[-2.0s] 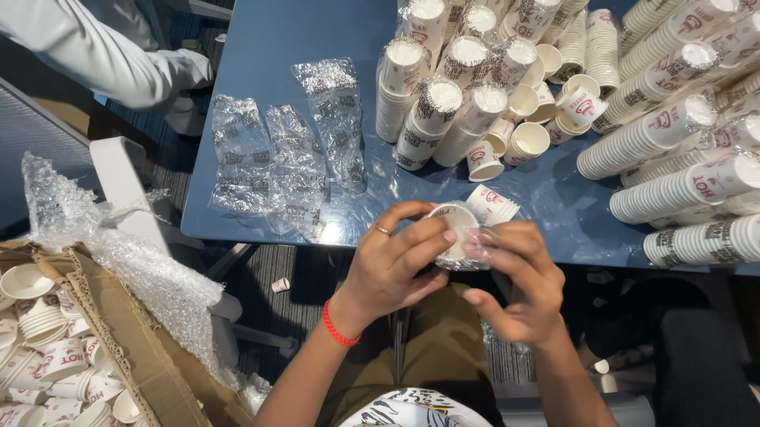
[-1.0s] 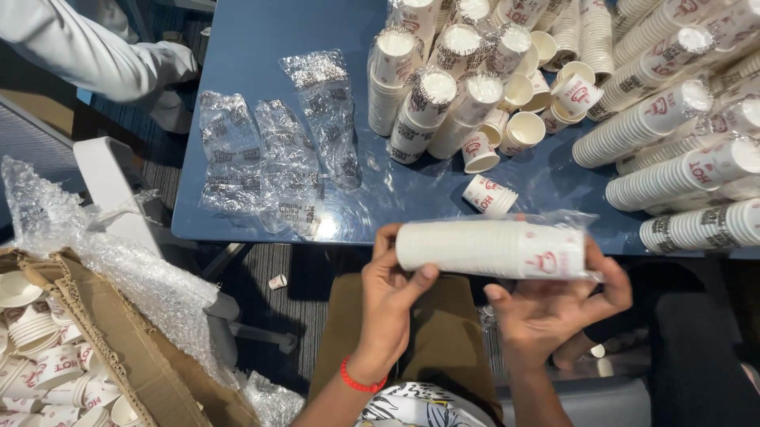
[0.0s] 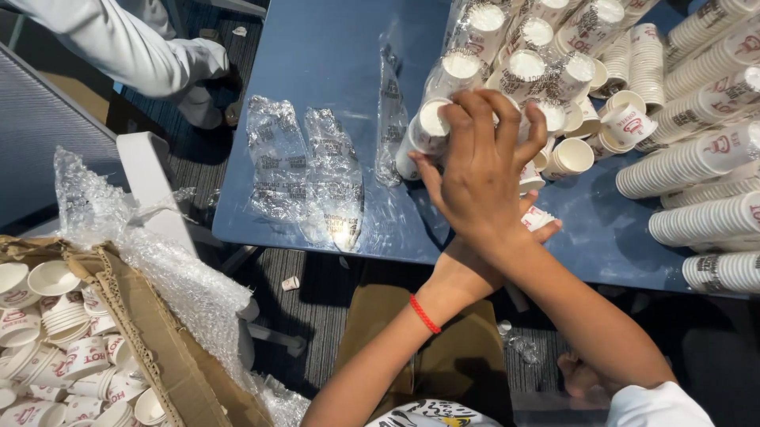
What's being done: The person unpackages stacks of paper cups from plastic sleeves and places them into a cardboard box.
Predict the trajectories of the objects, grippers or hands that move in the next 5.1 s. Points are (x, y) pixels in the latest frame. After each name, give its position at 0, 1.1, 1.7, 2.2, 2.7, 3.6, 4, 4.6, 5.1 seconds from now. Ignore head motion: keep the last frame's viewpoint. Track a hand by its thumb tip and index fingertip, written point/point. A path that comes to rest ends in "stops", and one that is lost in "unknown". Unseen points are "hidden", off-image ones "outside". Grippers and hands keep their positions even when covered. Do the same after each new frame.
sleeved stack of paper cups: (422, 140) (452, 138) stops
white paper cup with red print: (540, 221) (544, 215) (502, 231) (502, 231) hidden hidden hidden hidden hidden
white paper cup with red print: (570, 158) (570, 158) (586, 156) (577, 215) (504, 227) (507, 225) hidden hidden hidden
white paper cup with red print: (548, 185) (548, 185) (548, 185) (548, 185) (548, 185) (569, 220) (538, 226) (538, 236) (516, 232)
white paper cup with red print: hidden hidden hidden (600, 152) (600, 152) (568, 186) (567, 178) (557, 187) (553, 207)
white paper cup with red print: hidden hidden hidden hidden hidden hidden (581, 150) (591, 184) (600, 212)
left hand: (519, 246)/(560, 226) (496, 253)/(490, 195) (503, 258)/(495, 203) (504, 259)/(495, 203) (494, 255)/(487, 194) (507, 259)/(500, 203) (495, 258)/(494, 209) stops
right hand: (420, 158)/(450, 115) (527, 207)/(561, 192) (562, 180)/(580, 152) (589, 212)/(590, 205) (496, 246)/(505, 218) (534, 213)/(549, 197) (491, 222)/(543, 182) (496, 247)/(530, 202) (517, 239)/(514, 222)

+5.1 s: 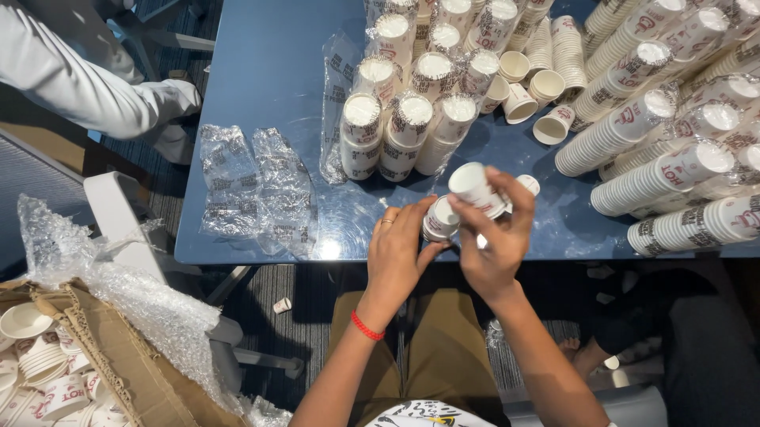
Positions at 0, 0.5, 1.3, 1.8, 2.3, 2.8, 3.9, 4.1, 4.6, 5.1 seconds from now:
stack of nested paper cups: (439, 222) (438, 217) (443, 216) (442, 216) (448, 214) (448, 212) (438, 209) (438, 209) (453, 211) (452, 230)
white paper cup with red print: (477, 190) (441, 207) (446, 210) hidden hidden hidden hidden hidden hidden hidden
white paper cup with red print: (522, 190) (548, 213) (523, 217) (447, 211) (452, 209) (452, 207) (442, 202) (442, 202) hidden hidden
white paper cup with red print: hidden hidden hidden (522, 101) (505, 149) (492, 187) (500, 241) (506, 284) (466, 203) hidden
short stack of paper cups: hidden hidden (548, 85) (548, 85) (538, 118) (529, 149) (571, 205) (571, 220) (532, 236) (483, 221)
white paper cup with red print: (553, 125) (553, 125) (553, 125) (553, 125) hidden hidden (556, 239) (564, 256) (523, 286) (500, 258)
left hand: (440, 247)/(431, 197) (438, 247)/(428, 208) (448, 245)/(430, 199) (439, 245)/(428, 196) (450, 245)/(425, 187) (448, 242)/(426, 185) (492, 256)/(507, 225) (516, 309)/(509, 266) (473, 225)/(479, 173) (457, 254)/(444, 209)
right hand: (454, 224)/(443, 207) (441, 227)/(468, 181) (518, 211)/(517, 192) (440, 221)/(455, 214) (494, 94)/(512, 49) (494, 157)/(515, 114) (590, 207)/(574, 198) (601, 221)/(570, 204) (557, 257)/(509, 232) (455, 245)/(490, 205)

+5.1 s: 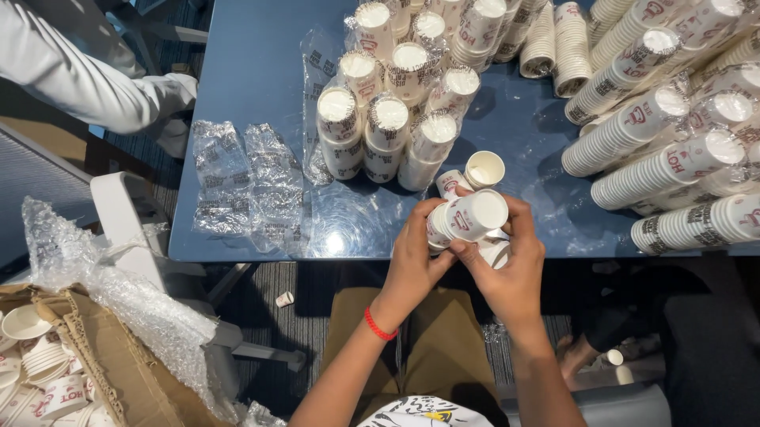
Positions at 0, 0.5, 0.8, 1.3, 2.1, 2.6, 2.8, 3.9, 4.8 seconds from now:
clear printed plastic sleeve: (275, 186) (275, 186) (275, 186) (275, 186) (275, 186) (275, 186) (275, 186) (275, 186) (272, 169)
short stack of paper cups: (476, 215) (445, 217) (445, 215) hidden hidden hidden hidden hidden hidden
white paper cup with red print: (494, 251) (503, 247) (498, 193) (449, 218) (452, 214) hidden hidden hidden hidden
white paper cup with red print: (483, 171) (483, 171) (483, 171) (483, 171) (510, 201) (460, 206) (461, 208) hidden hidden
white paper cup with red print: (451, 184) (451, 184) (451, 184) (451, 184) (451, 184) (451, 184) (464, 171) (455, 208) (455, 208)
left hand: (453, 248)/(439, 202) (456, 242)/(424, 188) (453, 242)/(429, 191) (456, 243)/(438, 201) (458, 243)/(435, 201) (459, 241)/(437, 202) (461, 240)/(436, 201) (375, 268)/(354, 239) (299, 212)/(283, 193)
right hand: (449, 239)/(485, 198) (536, 218)/(503, 197) (501, 203)/(512, 172) (461, 242)/(444, 217) (495, 224)/(540, 190) (498, 200)/(479, 173) (455, 181)/(458, 156) (501, 274)/(500, 272) (416, 334)/(412, 328)

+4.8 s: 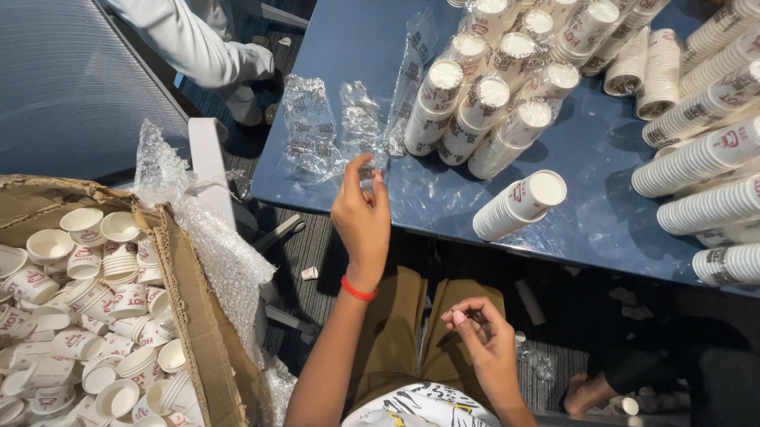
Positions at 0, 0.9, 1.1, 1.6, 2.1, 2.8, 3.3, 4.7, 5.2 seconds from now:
stack of nested paper cups: (519, 205) (519, 205) (519, 205) (519, 205) (521, 215) (532, 209) (536, 215) (519, 209) (552, 265)
clear printed plastic sleeve: (362, 133) (586, 259) (684, 214) (559, 175) (534, 209) (524, 217) (531, 228) (517, 212) (551, 267)
left hand: (377, 177)/(366, 156) (472, 254)/(469, 245) (519, 208)/(521, 197) (480, 205)/(473, 206) (472, 223)/(471, 207) (482, 263)/(490, 244) (521, 301)/(530, 283) (539, 247)/(549, 226) (504, 234)/(504, 226)
right hand: (457, 316)/(454, 311) (558, 288)/(570, 238) (613, 225)/(633, 209) (528, 225)/(534, 217) (511, 244)/(525, 229) (509, 276)/(527, 264) (546, 271)/(561, 283) (519, 274)/(596, 261) (523, 271)/(617, 287)

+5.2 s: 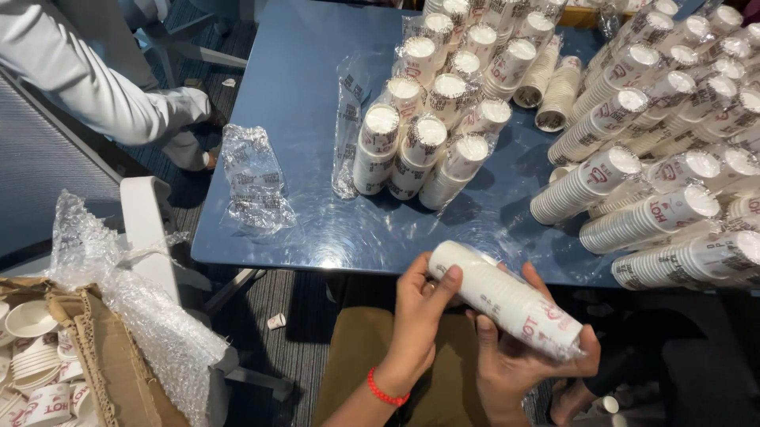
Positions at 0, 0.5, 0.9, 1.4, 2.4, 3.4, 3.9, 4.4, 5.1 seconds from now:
sleeved stack of paper cups: (375, 151) (384, 144) (388, 97) (376, 81) stops
stack of nested paper cups: (505, 299) (500, 186) (493, 127) (483, 102) stops
clear printed plastic sleeve: (505, 299) (500, 186) (493, 127) (483, 102) stops
clear printed plastic sleeve: (348, 127) (348, 127) (348, 127) (370, 66) (279, 123) (265, 118) stops
sleeved stack of paper cups: (417, 157) (424, 156) (427, 109) (410, 85) stops
sleeved stack of paper cups: (454, 171) (460, 172) (461, 115) (444, 93) stops
bunch of loose paper cups: hidden hidden hidden hidden hidden hidden hidden (3, 388) outside
left hand: (457, 270)/(458, 259) (451, 205)/(394, 146) (452, 156)/(399, 88) (386, 138)/(365, 94) (335, 200)/(300, 181) (319, 218)/(308, 168) (102, 405)/(12, 382) outside outside/(18, 380)
right hand: (479, 308)/(566, 319) (479, 217)/(531, 170) (467, 166)/(525, 98) (469, 172)/(539, 123) (375, 156)/(365, 140) (368, 194)/(362, 180) (239, 324)/(222, 324) outside/(8, 298) outside/(30, 336)

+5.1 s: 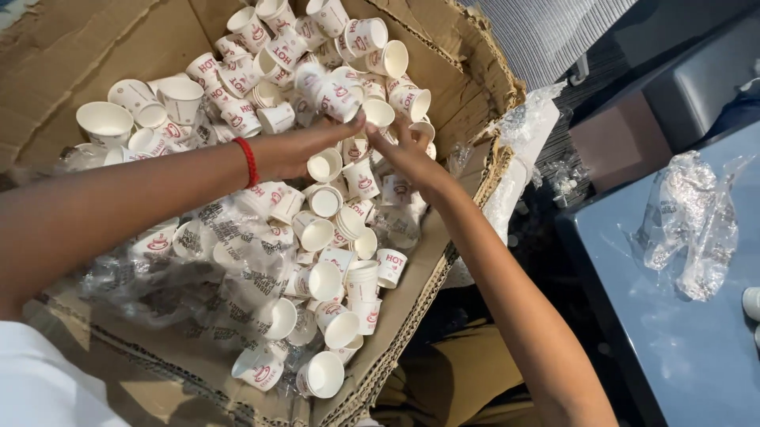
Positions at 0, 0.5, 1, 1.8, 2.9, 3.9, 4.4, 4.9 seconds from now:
bunch of loose paper cups: (350, 148) (353, 155) (587, 155) outside outside stops
white paper cup with red print: hidden hidden hidden hidden (714, 376) (729, 375) outside (718, 422)
white paper cup with red print: hidden hidden hidden hidden (743, 422) outside outside outside
left hand: (361, 120)/(360, 126) (367, 118)/(342, 104) (620, 105)/(567, 45) outside (689, 426)/(732, 410) (732, 391)/(742, 376) outside outside/(739, 413)
right hand: (375, 129)/(395, 116) (363, 126)/(370, 117) (611, 113)/(585, 85) outside (728, 424)/outside outside outside outside

